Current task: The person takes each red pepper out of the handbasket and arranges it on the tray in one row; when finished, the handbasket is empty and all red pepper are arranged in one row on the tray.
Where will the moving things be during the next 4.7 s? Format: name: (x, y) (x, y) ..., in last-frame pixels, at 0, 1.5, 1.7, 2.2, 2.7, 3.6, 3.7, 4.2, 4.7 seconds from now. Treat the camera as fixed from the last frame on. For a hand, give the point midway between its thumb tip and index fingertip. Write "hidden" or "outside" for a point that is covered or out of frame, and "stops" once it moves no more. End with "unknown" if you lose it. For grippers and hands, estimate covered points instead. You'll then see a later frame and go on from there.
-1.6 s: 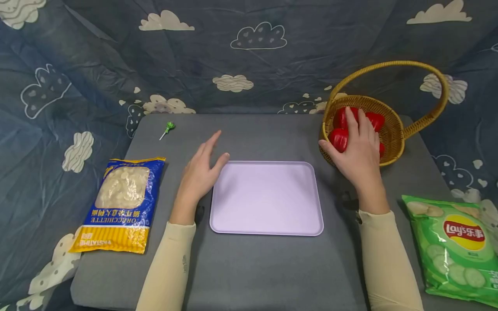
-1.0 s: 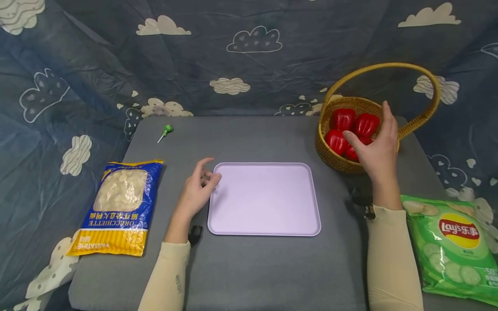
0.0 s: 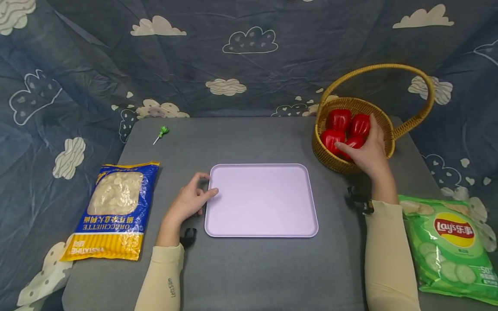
red bell pepper: (354, 145) (349, 145) (349, 144) (349, 144) (351, 143) (344, 135) (334, 138) (284, 151) (242, 164)
left hand: (222, 184) (222, 201) stops
right hand: (361, 130) (351, 142) (352, 144) (351, 145) (354, 142) (343, 134) (335, 136) (287, 150) (242, 163)

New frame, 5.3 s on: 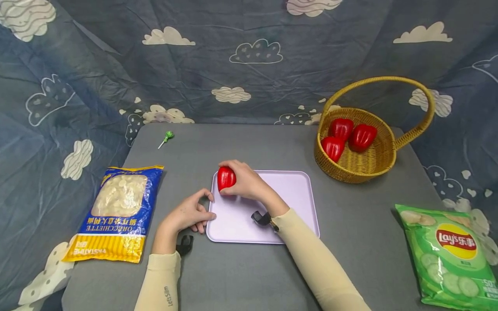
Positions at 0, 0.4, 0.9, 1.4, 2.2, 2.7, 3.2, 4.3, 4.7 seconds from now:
right hand: (228, 178) (224, 176) (222, 176) (227, 172) (322, 131) (351, 126) (346, 132) (338, 141) (337, 143)

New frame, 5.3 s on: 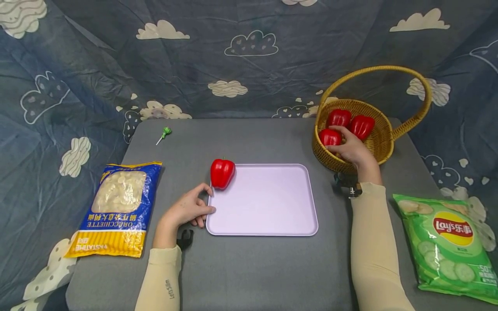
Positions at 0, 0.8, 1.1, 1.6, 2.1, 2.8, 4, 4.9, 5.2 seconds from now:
red bell pepper: (330, 139) (333, 135) (336, 133) (334, 130) (309, 134) (265, 154) (245, 171) stops
right hand: (334, 137) (338, 133) (341, 129) (340, 126) (316, 131) (271, 152) (248, 168) (280, 143) (315, 124)

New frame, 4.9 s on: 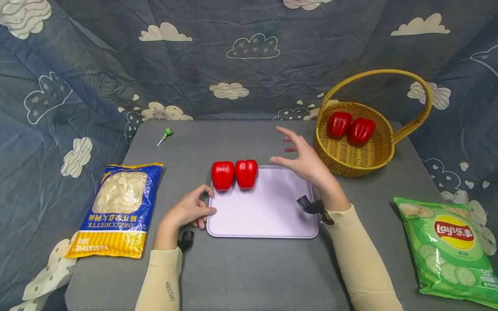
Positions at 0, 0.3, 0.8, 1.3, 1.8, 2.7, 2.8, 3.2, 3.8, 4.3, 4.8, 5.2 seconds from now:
red bell pepper: (360, 131) (360, 131) (360, 131) (360, 131) (360, 131) (360, 131) (360, 131) (360, 132) (360, 132) (361, 132) (363, 128) (366, 122)
right hand: (281, 145) (316, 126) (368, 107) (376, 109) (372, 114) (367, 120) (368, 120) (367, 121) (366, 123) (365, 125) (370, 121) (372, 115)

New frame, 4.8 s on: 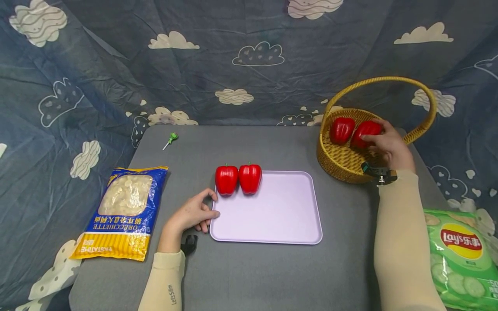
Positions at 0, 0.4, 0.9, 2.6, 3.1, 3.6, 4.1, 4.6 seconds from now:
red bell pepper: (366, 134) (369, 127) (357, 128) (274, 177) stops
right hand: (373, 127) (375, 121) (362, 122) (278, 175) (277, 177) (281, 174) (317, 144) (367, 107)

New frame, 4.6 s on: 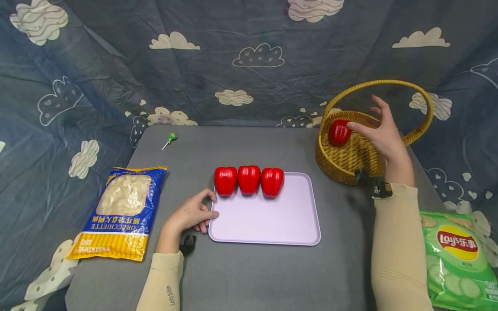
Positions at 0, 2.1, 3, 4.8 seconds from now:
red bell pepper: (339, 133) (341, 132) (341, 131) (308, 160)
right hand: (365, 109) (348, 126) (349, 126) (317, 155)

